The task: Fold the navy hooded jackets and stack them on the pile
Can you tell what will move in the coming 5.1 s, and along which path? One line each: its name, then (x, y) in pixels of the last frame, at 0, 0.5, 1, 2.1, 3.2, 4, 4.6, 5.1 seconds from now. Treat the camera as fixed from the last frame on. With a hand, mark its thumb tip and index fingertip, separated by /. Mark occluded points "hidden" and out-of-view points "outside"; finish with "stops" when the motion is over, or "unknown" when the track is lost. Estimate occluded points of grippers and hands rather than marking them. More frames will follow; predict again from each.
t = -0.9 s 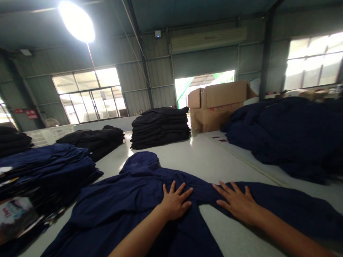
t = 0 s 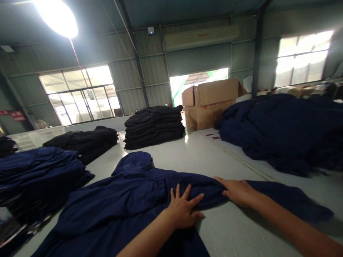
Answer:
navy hooded jacket: (139, 213) (140, 210) (140, 211) (136, 213) (134, 215) (135, 221) (136, 221) (136, 215)
left hand: (204, 216)/(202, 195) (210, 206)/(204, 190) (210, 209)/(209, 196) (207, 222)/(193, 187) (186, 188)/(183, 179) (188, 199)/(188, 189) (177, 216)/(181, 211) (179, 222)/(191, 210)
right hand: (224, 192)/(216, 180) (245, 176)/(235, 170) (244, 185)/(234, 180) (234, 162)/(226, 149) (200, 178)/(194, 172) (235, 163)/(229, 158) (219, 189)/(212, 191) (197, 187)/(193, 183)

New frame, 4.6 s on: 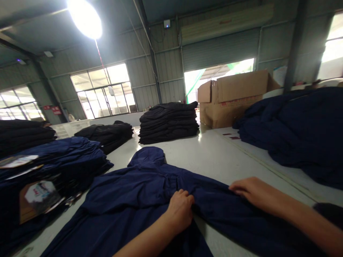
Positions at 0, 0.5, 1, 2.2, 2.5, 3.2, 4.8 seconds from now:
navy hooded jacket: (150, 211) (150, 205) (151, 199) (152, 200) (152, 200) (150, 200) (154, 208)
left hand: (189, 213)/(194, 209) (192, 219)/(205, 210) (184, 176)/(187, 169) (184, 181)/(187, 179) (178, 171)/(179, 169) (200, 207)/(195, 174) (212, 225)/(206, 207)
right hand: (239, 193)/(230, 194) (212, 187)/(208, 183) (215, 178)/(207, 176) (210, 179)/(208, 178) (213, 180)/(212, 179) (224, 171)/(220, 168) (242, 190)/(234, 187)

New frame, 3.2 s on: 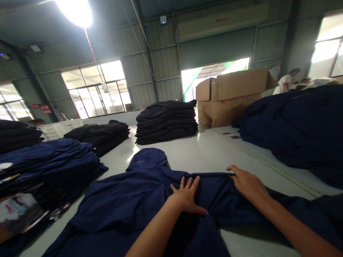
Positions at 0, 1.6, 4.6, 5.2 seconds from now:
navy hooded jacket: (150, 211) (155, 221) (140, 230) (144, 228)
left hand: (208, 218)/(199, 178) (224, 241)/(215, 217) (193, 190)/(185, 171) (216, 221)/(202, 192)
right hand: (232, 175)/(226, 171) (253, 197)/(243, 192) unknown

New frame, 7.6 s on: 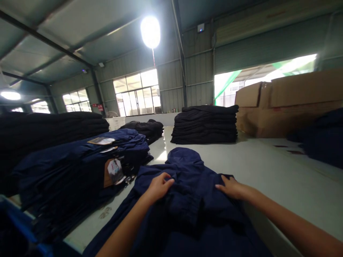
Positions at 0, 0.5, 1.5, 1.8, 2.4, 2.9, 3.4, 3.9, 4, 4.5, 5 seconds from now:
navy hooded jacket: (185, 211) (181, 212) (179, 210) (194, 205) (197, 194) (197, 185) (202, 183) (201, 207) (201, 209) (201, 207) (202, 200)
left hand: (172, 181)/(170, 177) (163, 180)/(164, 173) (157, 184)/(156, 176) (176, 190)/(173, 180) (177, 172)/(179, 167) (186, 153)/(186, 154) (180, 156)/(181, 160) (176, 185)/(183, 182) (175, 187)/(184, 185) (175, 182)/(174, 184) (176, 167)/(175, 164)
right hand: (217, 184)/(221, 176) (214, 182)/(212, 174) (192, 197)/(192, 185) (221, 201)/(216, 189) (216, 172)/(214, 172) (208, 157)/(209, 159) (231, 166)/(223, 167) (240, 200)/(214, 193) (243, 200)/(216, 194) (225, 179)/(219, 179) (222, 166)/(221, 170)

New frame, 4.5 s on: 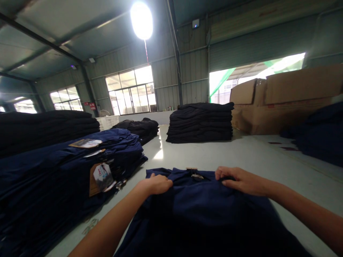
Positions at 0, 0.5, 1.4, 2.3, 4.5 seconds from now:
navy hooded jacket: (198, 218) (199, 211) (200, 212) (196, 207) outside
left hand: (170, 188)/(168, 192) (170, 173)/(168, 169) (169, 173)/(165, 173) (190, 193)/(185, 176) outside
right hand: (224, 184)/(218, 184) (221, 170)/(220, 174) (219, 171)/(222, 174) (199, 189)/(200, 176) outside

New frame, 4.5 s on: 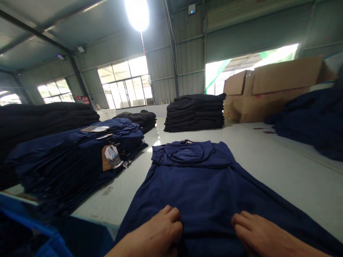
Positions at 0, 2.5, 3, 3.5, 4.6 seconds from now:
navy hooded jacket: (201, 198) (184, 149) (185, 163) (187, 164) (187, 167)
left hand: (176, 250)/(181, 247) (158, 136)/(160, 135) (154, 181)/(159, 178) (170, 185)/(182, 175) (169, 174)/(170, 163)

